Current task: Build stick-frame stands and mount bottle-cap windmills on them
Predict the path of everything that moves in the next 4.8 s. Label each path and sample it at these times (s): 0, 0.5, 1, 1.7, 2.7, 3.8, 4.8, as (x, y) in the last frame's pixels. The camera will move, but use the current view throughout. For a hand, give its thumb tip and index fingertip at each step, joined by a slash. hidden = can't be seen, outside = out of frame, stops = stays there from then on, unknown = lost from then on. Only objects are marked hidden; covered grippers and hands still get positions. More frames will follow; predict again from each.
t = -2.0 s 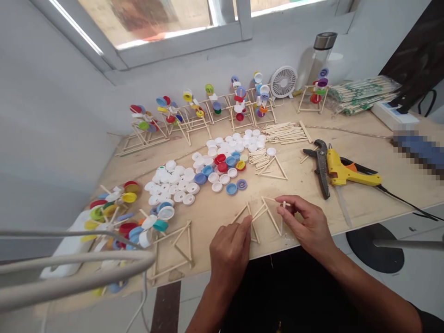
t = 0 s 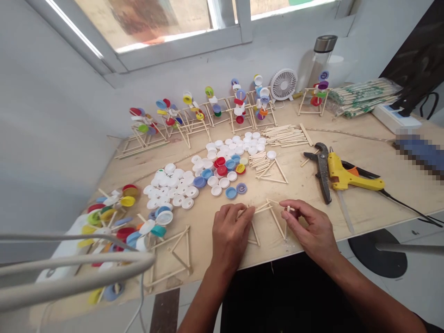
short wooden stick: (263, 210) (269, 226) (272, 234) stops
left hand: (248, 216)/(255, 210) (253, 231)/(262, 225) (257, 240)/(266, 234) (258, 242)/(267, 233) (272, 237)/(281, 233) (270, 237)/(279, 234) (266, 237)/(274, 230)
right hand: (284, 212)/(279, 207) (284, 213)/(280, 208) (283, 213)/(279, 207) (283, 213)/(278, 207) (280, 215)/(276, 206) (278, 218)/(271, 204) (277, 219)/(271, 204)

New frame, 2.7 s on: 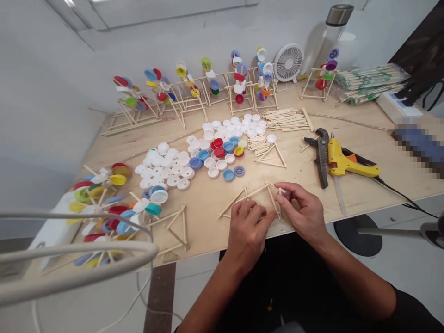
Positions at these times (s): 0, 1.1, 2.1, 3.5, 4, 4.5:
left hand: (268, 218)/(278, 214) (266, 217)/(275, 215) (263, 217)/(271, 210) (268, 208)/(264, 188) unknown

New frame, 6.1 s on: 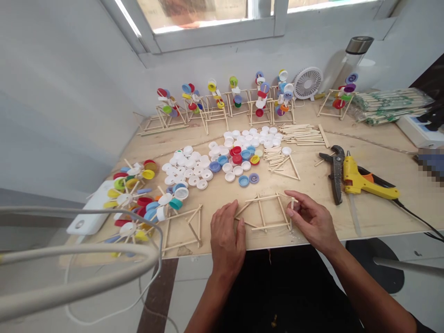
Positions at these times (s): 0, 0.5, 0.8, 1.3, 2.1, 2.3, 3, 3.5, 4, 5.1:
left hand: (241, 221)/(238, 203) (240, 222)/(238, 203) (239, 222)/(237, 204) (236, 226)/(238, 211) (232, 222)/(238, 210) (230, 224)/(238, 211) (231, 225)/(239, 212) (233, 224)/(240, 213) (234, 225)/(242, 216) (230, 228)/(236, 215)
right hand: (288, 210)/(284, 193) (292, 213)/(291, 192) (303, 214)/(301, 194) (307, 212)/(302, 201) (307, 212)/(301, 203) (308, 212)/(302, 202) (306, 216)/(301, 206) (302, 218)/(296, 212) (302, 219)/(296, 213) (298, 220)/(293, 214)

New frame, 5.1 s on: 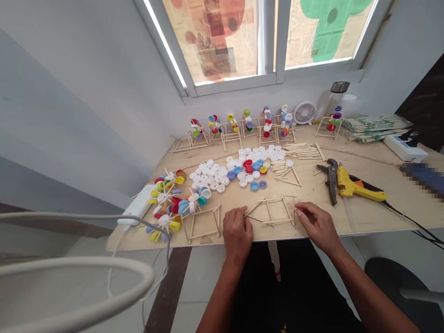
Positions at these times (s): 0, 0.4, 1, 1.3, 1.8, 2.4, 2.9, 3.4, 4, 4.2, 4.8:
wooden stick triangle: (260, 212) (259, 210) (258, 210) (258, 210) (258, 209) (258, 209) (258, 209) (259, 208) (257, 208) (256, 208) (251, 209)
left hand: (243, 221)/(248, 210) (243, 220)/(246, 209) (242, 218)/(246, 207) (242, 217)/(245, 207) (243, 216)/(243, 205) (244, 213)/(242, 206) (246, 212)/(241, 205) (250, 210)/(242, 202) (249, 209)/(241, 201) (247, 209)/(239, 201) (242, 208)/(234, 200)

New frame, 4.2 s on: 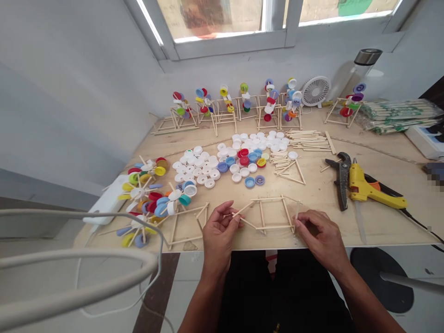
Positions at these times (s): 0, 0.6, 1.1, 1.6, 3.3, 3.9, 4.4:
yellow hot glue gun: (369, 190) (369, 190) (369, 190) (369, 190) (403, 183) (283, 236) (274, 227)
wooden stick triangle: (252, 214) (246, 214) (243, 215) (245, 216) (250, 221) (241, 218) (243, 216)
left hand: (241, 216)/(232, 203) (234, 214)/(225, 202) (233, 214)/(221, 202) (235, 214)/(223, 200) (247, 228)/(237, 209) (240, 224)/(233, 208) (240, 225)/(235, 209)
right hand: (296, 222)/(295, 224) (297, 221)/(297, 223) (298, 221)/(298, 220) (330, 220)/(327, 212) (378, 196)/(374, 188) (278, 245)/(276, 245) (270, 234)/(272, 240)

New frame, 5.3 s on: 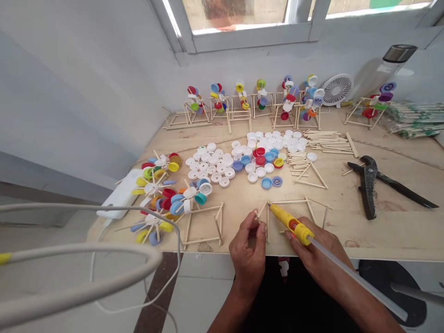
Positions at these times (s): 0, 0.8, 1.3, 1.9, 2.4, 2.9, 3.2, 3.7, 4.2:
yellow hot glue gun: (292, 224) (293, 223) (292, 225) (294, 225) (293, 225) (293, 226) (294, 225) (305, 238) (305, 257)
right hand: (290, 232)/(292, 236) (290, 232)/(291, 233) (289, 232)/(291, 235) (291, 233)/(294, 235) (290, 232)/(293, 235) (290, 234)/(294, 238) (291, 232)/(294, 235) (299, 249)/(303, 255) (302, 268)/(308, 278)

